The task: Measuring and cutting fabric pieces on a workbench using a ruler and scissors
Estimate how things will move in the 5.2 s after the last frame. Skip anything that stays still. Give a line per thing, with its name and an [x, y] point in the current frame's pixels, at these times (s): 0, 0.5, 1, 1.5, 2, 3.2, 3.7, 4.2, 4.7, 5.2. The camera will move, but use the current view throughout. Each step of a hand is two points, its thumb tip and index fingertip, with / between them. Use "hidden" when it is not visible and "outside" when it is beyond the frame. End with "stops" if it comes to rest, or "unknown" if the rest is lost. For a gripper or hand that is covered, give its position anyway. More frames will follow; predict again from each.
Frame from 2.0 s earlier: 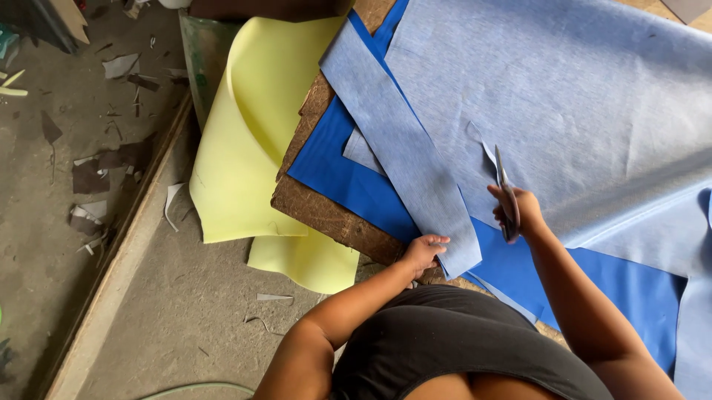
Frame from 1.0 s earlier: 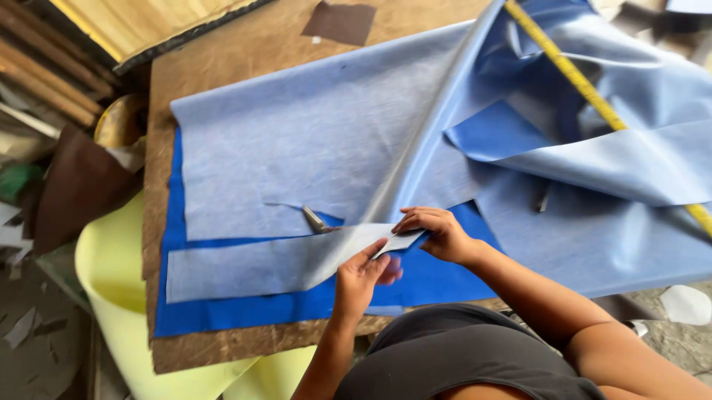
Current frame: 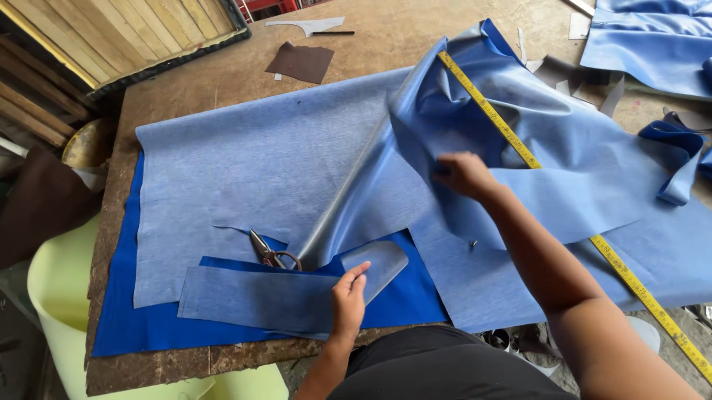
narrow blue fabric strip: [295, 300] [260, 323] [243, 320] [243, 320] [243, 320] hidden hidden hidden hidden hidden
wide blue fabric piece: [551, 202] [359, 192] [353, 220] [302, 208] [317, 197] [362, 271] [476, 207] [553, 151] [637, 88] [637, 88]
left hand: [363, 275]/[368, 262] [334, 263]/[347, 247] [166, 268]/[188, 245] [253, 268]/[250, 248] [160, 192]/[167, 184] [282, 242]/[321, 236] [452, 189]/[456, 169] [382, 230]/[379, 235] [348, 211]/[329, 201] [298, 262]/[263, 264]
right hand: [439, 175]/[441, 171] [433, 172]/[443, 169] [429, 229]/[435, 229] [347, 291]/[384, 227] [332, 289]/[337, 274] [369, 236]/[395, 221] [507, 181]/[504, 156] unknown

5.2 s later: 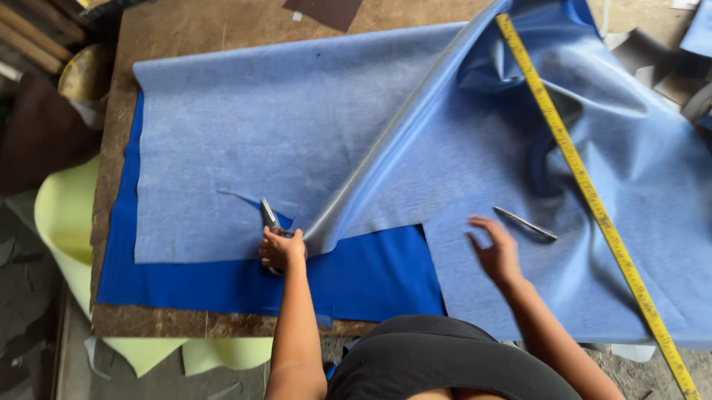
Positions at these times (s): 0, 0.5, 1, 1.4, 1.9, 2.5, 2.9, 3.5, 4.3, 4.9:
scissors: [275, 228] [382, 239] [520, 260] [459, 247] [402, 217] [518, 180] [554, 102] outside [532, 128] [566, 73]
large blue fabric sheet: [412, 178] [412, 178] [410, 177] [397, 173] [361, 173] [371, 186] [383, 186] [372, 168] [380, 172] [375, 167]
left hand: [299, 229]/[264, 226] [396, 245]/[374, 223] [361, 161]/[349, 154] [264, 89]/[259, 91] [229, 137]/[200, 121] [313, 256]/[290, 255] [279, 236]/[273, 243] [288, 235]/[276, 231] [287, 109]/[281, 127] [285, 98]/[269, 55]
right hand: [468, 236]/[469, 225] [384, 271]/[380, 231] [506, 266]/[520, 248] [459, 260]/[467, 238] [412, 231]/[411, 207] [519, 188]/[530, 171] [527, 97]/[554, 98] outside [505, 128]/[518, 137] [543, 93]/[569, 79]

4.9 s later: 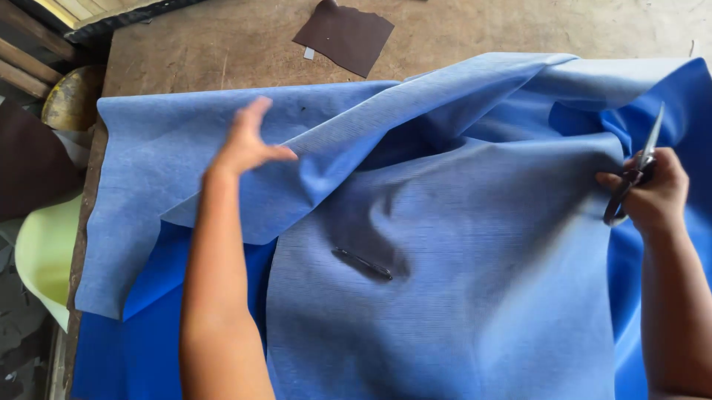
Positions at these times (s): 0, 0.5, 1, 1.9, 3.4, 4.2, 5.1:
scissors: [637, 169] [606, 132] [579, 226] [601, 346] stops
large blue fabric sheet: [389, 228] [381, 202] [385, 209] [394, 233] stops
left hand: [291, 158]/[274, 106] [208, 34]/[210, 31] [323, 272]/[293, 259] [311, 347]/[292, 330] [323, 373]/[300, 348] [325, 373]/[302, 348] [329, 369]/[304, 348]
right hand: [600, 177]/[637, 166] [600, 130]/[625, 106] [562, 225]/[586, 219] outside outside/[605, 399] outside outside

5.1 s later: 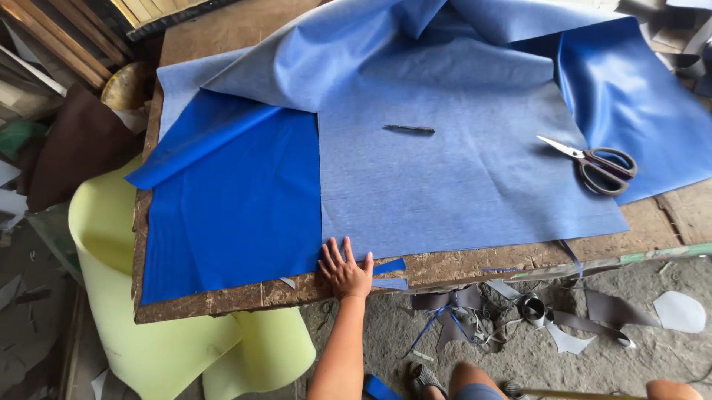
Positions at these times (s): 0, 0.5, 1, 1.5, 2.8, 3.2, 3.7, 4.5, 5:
scissors: [590, 162] [590, 162] [590, 162] [590, 162] [590, 162] [632, 135] [636, 142] stops
large blue fabric sheet: [400, 139] [400, 139] [400, 139] [400, 139] [400, 139] [400, 139] [420, 158] [414, 162] [394, 174]
long yellow ruler: [612, 394] [536, 342] [625, 195] [476, 213] [476, 213] [476, 213] [476, 213] [480, 222] [478, 245]
left hand: [371, 255]/[346, 237] [369, 254]/[344, 236] [371, 250]/[347, 232] [366, 254]/[342, 236] [360, 251]/[335, 241] [343, 250]/[322, 248] [337, 239]/[317, 243] [332, 249]/[324, 248] [356, 264]/[318, 262]
right hand: [640, 393]/[644, 388] [653, 381]/[646, 367] outside [490, 183]/[490, 169] [606, 167]/[612, 148] [629, 163]/[647, 137] [565, 184]/[591, 183] [548, 242]/[542, 230] [574, 249]/[562, 236]

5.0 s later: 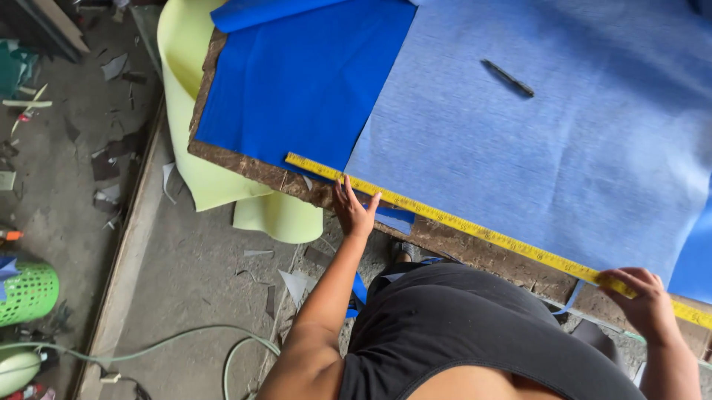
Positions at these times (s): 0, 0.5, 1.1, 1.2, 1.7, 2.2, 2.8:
long yellow ruler: [501, 240] [500, 246] [502, 246] [503, 244] [496, 248] [464, 236] [497, 249]
dark pen: [507, 78] [507, 78] [507, 78] [507, 78] [507, 78] [452, 128] [419, 203]
left hand: [379, 191]/[346, 172] [387, 202]/[350, 180] [381, 202]/[347, 181] [381, 201]/[347, 180] [383, 204]/[348, 185] stops
right hand: [603, 291]/[601, 273] [597, 296]/[598, 277] [616, 306]/[626, 290] [615, 302]/[628, 284] [533, 118]/[537, 105] [468, 132]/[453, 119] [412, 200]/[410, 200]

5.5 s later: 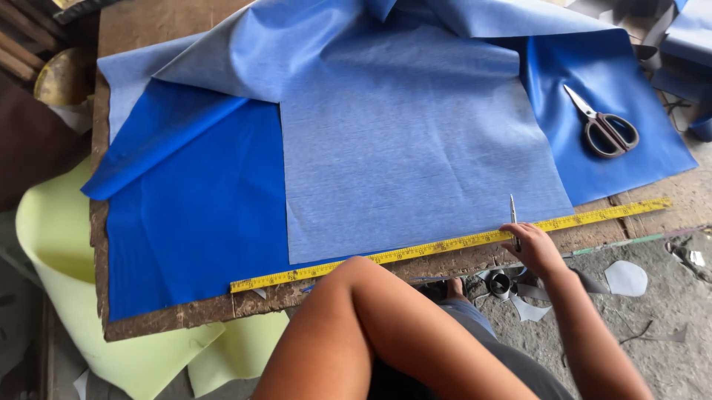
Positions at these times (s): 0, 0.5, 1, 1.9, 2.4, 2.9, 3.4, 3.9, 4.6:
long yellow ruler: [454, 243] [446, 239] [474, 117] [487, 200] [510, 200] [512, 196] [512, 197] [504, 200] [507, 201]
dark pen: [514, 220] [466, 212] [489, 75] [607, 193] [570, 180] [606, 185] [577, 204] [573, 208] [560, 198]
right hand: [502, 244]/[498, 227] [469, 244]/[462, 228] [471, 124]/[483, 115] [569, 207]/[576, 201] [554, 201]/[556, 192] [605, 177]/[593, 173] [556, 194]/[554, 190] [542, 203]/[539, 201] [540, 197]/[539, 202]

